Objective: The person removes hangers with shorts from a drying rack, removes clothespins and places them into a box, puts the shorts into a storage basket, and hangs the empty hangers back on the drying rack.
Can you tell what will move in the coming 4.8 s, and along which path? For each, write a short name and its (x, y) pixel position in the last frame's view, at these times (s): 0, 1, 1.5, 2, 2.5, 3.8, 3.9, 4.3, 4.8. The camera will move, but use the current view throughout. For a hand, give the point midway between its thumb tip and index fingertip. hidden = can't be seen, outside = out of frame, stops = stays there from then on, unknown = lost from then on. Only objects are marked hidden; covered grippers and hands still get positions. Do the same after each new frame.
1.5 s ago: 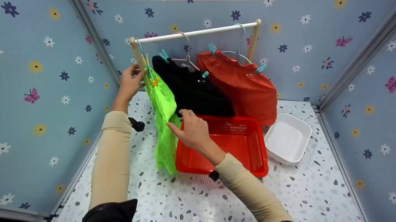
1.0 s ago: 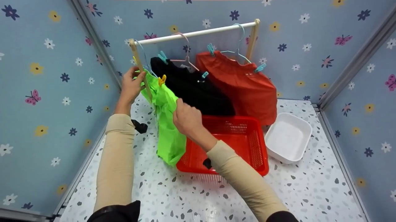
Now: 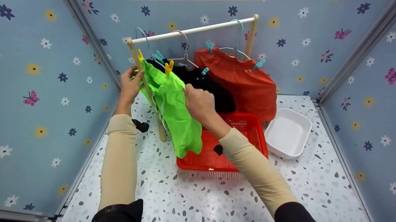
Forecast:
neon green shorts: (177, 110) (213, 110) (224, 119) (227, 124) (228, 124) (220, 133) (221, 134) (218, 136) (221, 139)
blue wire hanger: (153, 58) (190, 57) (211, 71) (225, 78) (232, 79) (225, 96) (226, 97) (231, 104) (236, 109)
yellow clothespin: (169, 68) (217, 64) (242, 77) (255, 84) (262, 85) (248, 98) (248, 98) (247, 106) (254, 112)
yellow clothespin: (140, 55) (162, 58) (173, 75) (180, 84) (183, 83) (181, 104) (182, 104) (192, 107) (196, 111)
left hand: (139, 67) (140, 66) (140, 66) (137, 66) (169, 85) (166, 111) (167, 111) (175, 113) (181, 116)
right hand: (182, 89) (236, 89) (258, 97) (269, 101) (272, 101) (256, 108) (254, 108) (254, 101) (253, 108)

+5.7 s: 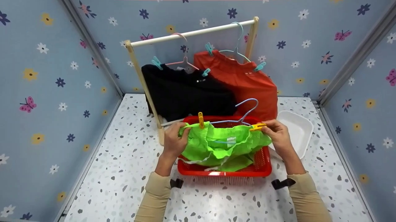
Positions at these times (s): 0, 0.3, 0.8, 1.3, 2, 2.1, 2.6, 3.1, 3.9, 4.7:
yellow clothespin: (258, 127) (258, 127) (263, 126) (265, 128) (271, 126) (272, 125) (278, 125) (283, 127) (284, 127) (279, 126)
right hand: (257, 122) (258, 122) (266, 122) (266, 124) (273, 122) (274, 122) (278, 122) (283, 121) (281, 118) (288, 112)

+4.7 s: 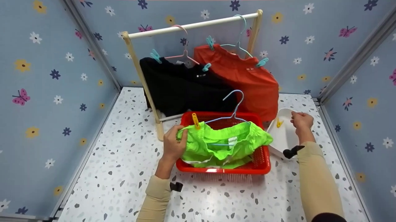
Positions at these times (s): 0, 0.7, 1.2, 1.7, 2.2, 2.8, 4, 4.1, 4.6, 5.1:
blue wire hanger: (233, 116) (229, 112) (228, 116) (239, 119) (247, 124) (248, 125) (242, 121) (243, 121) (242, 124) (239, 124)
yellow clothespin: (196, 121) (192, 118) (199, 121) (215, 126) (221, 131) (222, 135) (233, 130) (235, 128) (253, 125) (267, 127)
left hand: (182, 127) (178, 124) (183, 127) (198, 131) (205, 137) (205, 137) (199, 137) (198, 136) (197, 140) (195, 140)
right hand: (288, 110) (291, 100) (272, 106) (229, 123) (219, 126) (220, 131) (234, 123) (235, 120) (252, 119) (267, 119)

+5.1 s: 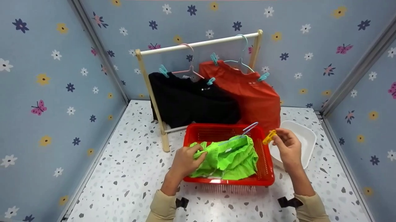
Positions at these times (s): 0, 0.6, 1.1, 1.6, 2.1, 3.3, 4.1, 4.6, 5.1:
blue wire hanger: (242, 135) (240, 135) (240, 134) (241, 134) (241, 134) (237, 135) (236, 135) (235, 131) (232, 132)
yellow clothespin: (269, 137) (290, 137) (293, 133) (294, 133) (291, 139) stops
left hand: (200, 150) (199, 149) (200, 148) (200, 150) (199, 150) (197, 149) (190, 153) (184, 152) (182, 151)
right hand: (270, 130) (288, 127) (291, 122) (291, 124) (288, 125) (285, 123) (261, 137) (256, 126) (252, 134)

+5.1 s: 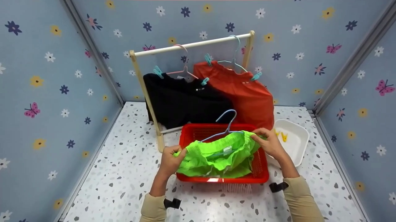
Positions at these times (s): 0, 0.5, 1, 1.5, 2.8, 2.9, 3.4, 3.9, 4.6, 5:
blue wire hanger: (227, 131) (221, 128) (214, 131) (210, 135) (208, 138) (207, 138) (206, 138) (207, 137) (207, 136) (211, 137)
left hand: (177, 151) (181, 149) (187, 145) (190, 145) (188, 147) (188, 147) (186, 147) (188, 146) (189, 144) (191, 143)
right hand: (247, 133) (246, 130) (241, 132) (235, 134) (254, 137) (256, 137) (259, 138) (258, 139) (259, 141) (267, 137)

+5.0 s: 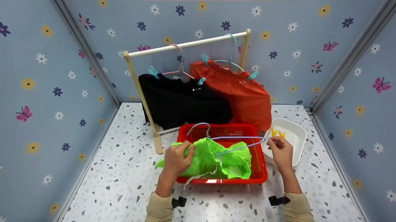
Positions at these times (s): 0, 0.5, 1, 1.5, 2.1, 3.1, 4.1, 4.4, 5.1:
neon green shorts: (212, 160) (212, 159) (215, 160) (217, 160) stops
blue wire hanger: (209, 138) (216, 137) (227, 140) (235, 138) (241, 137) (249, 137) (262, 136) (271, 132) (264, 127)
left hand: (188, 145) (195, 144) (203, 144) (213, 140) (217, 139) (206, 143) (198, 142) (191, 138) (184, 138)
right hand: (264, 136) (268, 137) (266, 150) (271, 152) (279, 151) (287, 156) (300, 158) (304, 158) (294, 155)

